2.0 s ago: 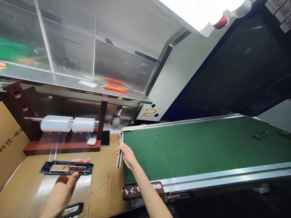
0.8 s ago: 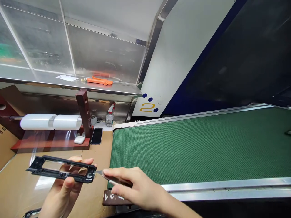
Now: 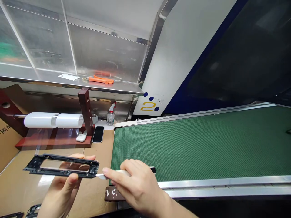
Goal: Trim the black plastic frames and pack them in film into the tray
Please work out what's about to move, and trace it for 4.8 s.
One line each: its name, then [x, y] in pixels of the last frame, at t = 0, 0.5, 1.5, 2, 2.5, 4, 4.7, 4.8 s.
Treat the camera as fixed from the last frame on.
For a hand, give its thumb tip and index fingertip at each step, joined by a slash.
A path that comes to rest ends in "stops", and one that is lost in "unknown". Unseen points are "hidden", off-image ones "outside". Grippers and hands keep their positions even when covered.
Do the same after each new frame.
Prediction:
silver utility knife: [125, 173] [125, 175] [124, 162] [115, 164] [113, 157] [79, 165] stops
black plastic frame: [62, 167] [61, 170] [70, 165] [81, 162] [83, 164] [32, 206] outside outside
left hand: [76, 169]/[80, 156] [75, 176]/[79, 159] [79, 166]/[83, 156] [82, 159]/[90, 156] [83, 162]/[90, 158] [9, 217]/[33, 188] outside/[21, 207] outside/[18, 208]
right hand: [115, 180]/[104, 169] [114, 182]/[105, 171] [111, 159]/[110, 161] [104, 166]/[102, 154] [103, 154]/[100, 156] outside/[52, 195] outside/[33, 217] outside

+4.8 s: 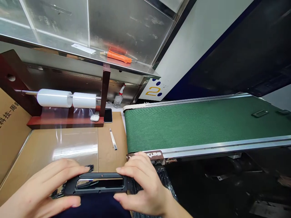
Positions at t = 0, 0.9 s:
black plastic frame: [98, 183] [94, 161]
left hand: [65, 196]/[81, 170] [70, 155]/[72, 136]
right hand: [114, 195]/[119, 172] [103, 173]/[102, 166]

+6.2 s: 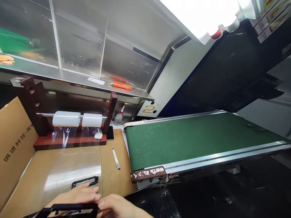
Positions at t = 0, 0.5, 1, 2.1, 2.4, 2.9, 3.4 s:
silver utility knife: [115, 157] [114, 154] [125, 157] [145, 162] [141, 163] [140, 173] [119, 167]
black plastic frame: [68, 211] hidden hidden [103, 162] [107, 161] [116, 156] [101, 157]
right hand: [100, 203]/outside [118, 158]/[117, 155] [128, 161]/[124, 152] [153, 164]/[146, 158] [149, 166]/[144, 159] [147, 178]/[137, 169] [121, 173]/[119, 160]

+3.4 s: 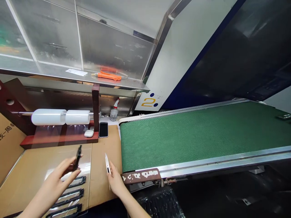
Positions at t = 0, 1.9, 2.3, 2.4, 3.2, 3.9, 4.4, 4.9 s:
black plastic frame: [78, 159] outside outside outside [32, 197] stops
right hand: [108, 174]/[109, 159] outside outside outside [47, 200]/[49, 187] [56, 191]/[63, 177] unknown

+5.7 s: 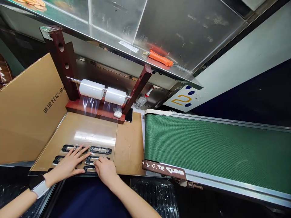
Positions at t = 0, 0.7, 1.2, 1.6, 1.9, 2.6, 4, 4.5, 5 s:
silver utility knife: [96, 161] [111, 167] [102, 156] [98, 153] [106, 154] [105, 158] [92, 154] [74, 163] [66, 162]
left hand: [83, 168]/[91, 153] [84, 169]/[91, 152] [88, 158]/[93, 146] [87, 158]/[93, 146] [87, 158]/[93, 146] [66, 153]/[69, 142] [58, 154]/[66, 145] [52, 166]/[62, 154] [53, 166]/[62, 153]
right hand: [95, 166]/[95, 165] [115, 169]/[114, 168] [103, 158]/[102, 156] [100, 155]/[99, 155] [109, 156]/[108, 155] [107, 160]/[106, 157] [94, 156]/[94, 156] [76, 165]/[77, 162] [68, 164]/[69, 164]

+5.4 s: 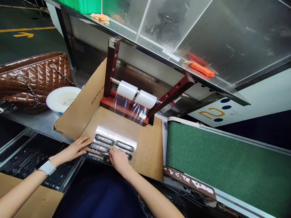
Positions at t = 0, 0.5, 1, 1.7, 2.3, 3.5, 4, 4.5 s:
silver utility knife: [109, 154] [121, 155] [150, 159] stops
black plastic frame: [95, 157] [95, 157] [95, 156] [84, 207] outside [42, 152] [44, 154] hidden
left hand: [85, 149]/[92, 141] [85, 151]/[89, 141] [85, 152]/[80, 149] [64, 208]/[60, 183] outside/[53, 205] [49, 153]/[51, 148] [56, 153]/[50, 152] [73, 176]/[73, 171]
right hand: [111, 155]/[110, 155] [123, 155]/[121, 153] [132, 156]/[132, 149] [91, 202]/[85, 204] outside unknown

